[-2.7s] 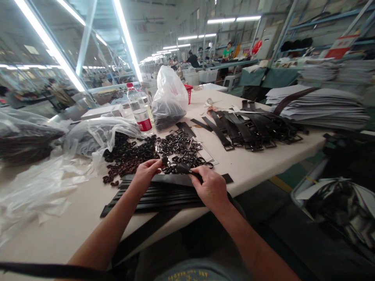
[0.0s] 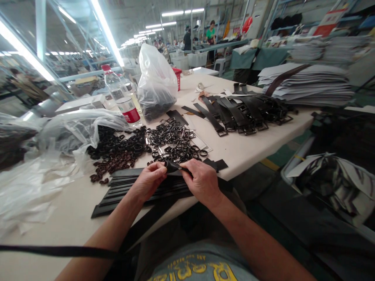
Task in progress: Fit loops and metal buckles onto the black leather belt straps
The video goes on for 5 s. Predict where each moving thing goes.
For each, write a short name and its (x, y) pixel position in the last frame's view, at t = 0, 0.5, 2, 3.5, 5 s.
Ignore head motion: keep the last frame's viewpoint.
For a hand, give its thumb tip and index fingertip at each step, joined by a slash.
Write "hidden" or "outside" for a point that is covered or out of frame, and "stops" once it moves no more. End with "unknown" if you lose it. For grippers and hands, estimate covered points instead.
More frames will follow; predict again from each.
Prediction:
black leather belt strap: (178, 168) (178, 169) (178, 179) (175, 181) (182, 172)
small black belt loop: (167, 165) (169, 163) (175, 178) (169, 181) (176, 169)
left hand: (167, 169)/(160, 174) (168, 170)/(166, 164) (172, 185)/(173, 173) (173, 176)/(170, 175) (178, 179)/(174, 165)
right hand: (184, 168)/(180, 168) (182, 170)/(179, 171) (185, 183)/(185, 185) (180, 183)/(180, 184) (185, 176)/(185, 175)

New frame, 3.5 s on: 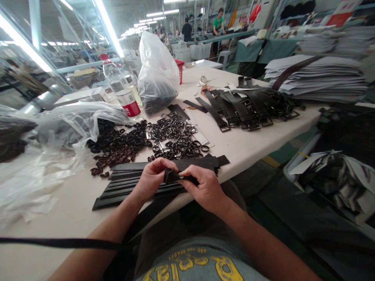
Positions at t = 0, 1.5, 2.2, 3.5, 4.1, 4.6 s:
black leather belt strap: (176, 176) (183, 167) (181, 167) (181, 165) (179, 166) (183, 169)
small black belt loop: (169, 176) (177, 164) (176, 163) (175, 162) (174, 165) (180, 167)
left hand: (174, 171)/(171, 170) (179, 174)/(174, 160) (176, 168)/(174, 170) (176, 167)/(172, 173) (178, 170)/(171, 171) (179, 168)/(177, 172)
right hand: (180, 178)/(181, 179) (186, 171)/(186, 170) (185, 169)/(186, 172) (184, 168)/(182, 168) (181, 170)/(183, 169) (179, 171)/(183, 179)

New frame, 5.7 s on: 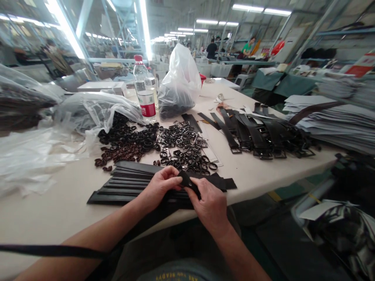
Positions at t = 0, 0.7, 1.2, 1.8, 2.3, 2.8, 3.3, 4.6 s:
black leather belt strap: (189, 182) (221, 174) stops
left hand: (185, 179)/(178, 179) (172, 167)/(172, 166) (177, 168)/(177, 167) (167, 156)/(165, 158) (193, 168)/(197, 161) (178, 153)/(185, 153) (183, 150)/(184, 152) (183, 148)/(181, 150)
right hand: (189, 185)/(189, 180) (221, 177)/(221, 182) stops

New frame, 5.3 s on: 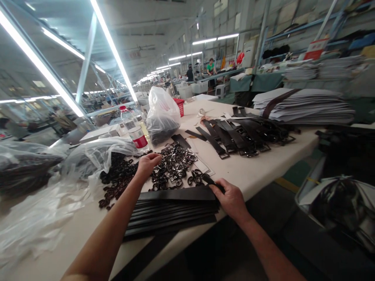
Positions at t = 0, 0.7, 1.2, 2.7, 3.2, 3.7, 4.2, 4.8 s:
black leather belt strap: (212, 182) (196, 188) (195, 195) (196, 193) (194, 195) (185, 190) (191, 196) (187, 199)
metal belt buckle: (160, 157) (180, 185) (187, 192) (194, 189) (194, 192) (187, 198) (192, 200) (189, 203)
left hand: (165, 156)/(162, 159) (176, 184)/(175, 186) (184, 191)/(180, 189) (187, 194)/(190, 188) (185, 193)/(187, 190) (187, 193)/(180, 173) (185, 193)/(186, 197) (188, 197)/(184, 192)
right hand: (212, 185)/(213, 189) (196, 190)/(197, 192) (192, 198)/(193, 200) (195, 195)/(198, 196) (193, 199)/(191, 201) (190, 200)/(188, 203) (189, 201)/(188, 206) (187, 207)/(189, 211)

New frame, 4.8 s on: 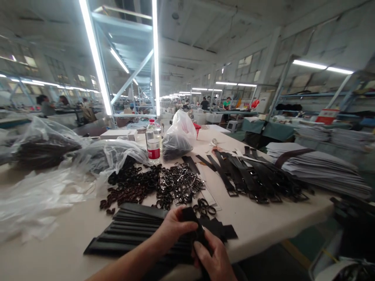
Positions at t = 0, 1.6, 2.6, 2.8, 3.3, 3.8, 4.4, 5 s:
black leather belt strap: (195, 228) (203, 239) (193, 203) (193, 202) (199, 196) (213, 192) (211, 196) (209, 193)
metal belt buckle: (196, 233) (201, 240) (192, 203) (192, 204) (197, 205) (213, 191) (210, 197) (209, 197)
small black belt loop: hidden hidden hidden hidden hidden hidden (160, 204) (181, 188)
left hand: (199, 227)/(193, 220) (200, 239)/(196, 235) (189, 225)/(187, 228) (191, 226)/(190, 225) (196, 231)/(194, 233) (173, 196)/(173, 191) (158, 205)/(159, 207) (183, 190)/(178, 191)

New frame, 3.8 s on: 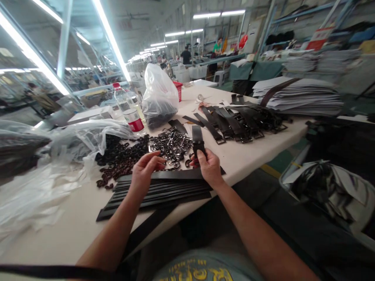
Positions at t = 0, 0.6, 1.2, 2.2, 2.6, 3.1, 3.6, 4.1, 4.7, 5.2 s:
black leather belt strap: (199, 144) (198, 148) (197, 146) (191, 147) (193, 145) (197, 144) (197, 145) (194, 146) (181, 149) (179, 146)
metal belt buckle: (199, 144) (198, 150) (196, 150) (191, 150) (191, 149) (196, 149) (196, 151) (194, 151) hidden hidden
small black belt loop: hidden (154, 169) (168, 149) (193, 156) (194, 159) (196, 159) (196, 158) (195, 156) (186, 160) (191, 158)
left hand: (159, 158)/(160, 154) (152, 170)/(154, 171) (171, 151)/(167, 153) (193, 159)/(191, 154) (195, 163)/(197, 160) (191, 162)/(194, 160) (194, 161)/(193, 157) (190, 155)/(187, 157) (182, 151)/(187, 152) (190, 156)/(188, 154)
right hand: (196, 150)/(195, 157) (196, 155)/(198, 161) (194, 157)/(198, 163) (190, 161)/(191, 163) (194, 167)/(194, 164) (193, 162)/(194, 163) (194, 160)/(192, 163) (195, 159)/(194, 163) (189, 165)/(185, 159) (189, 161)/(187, 159)

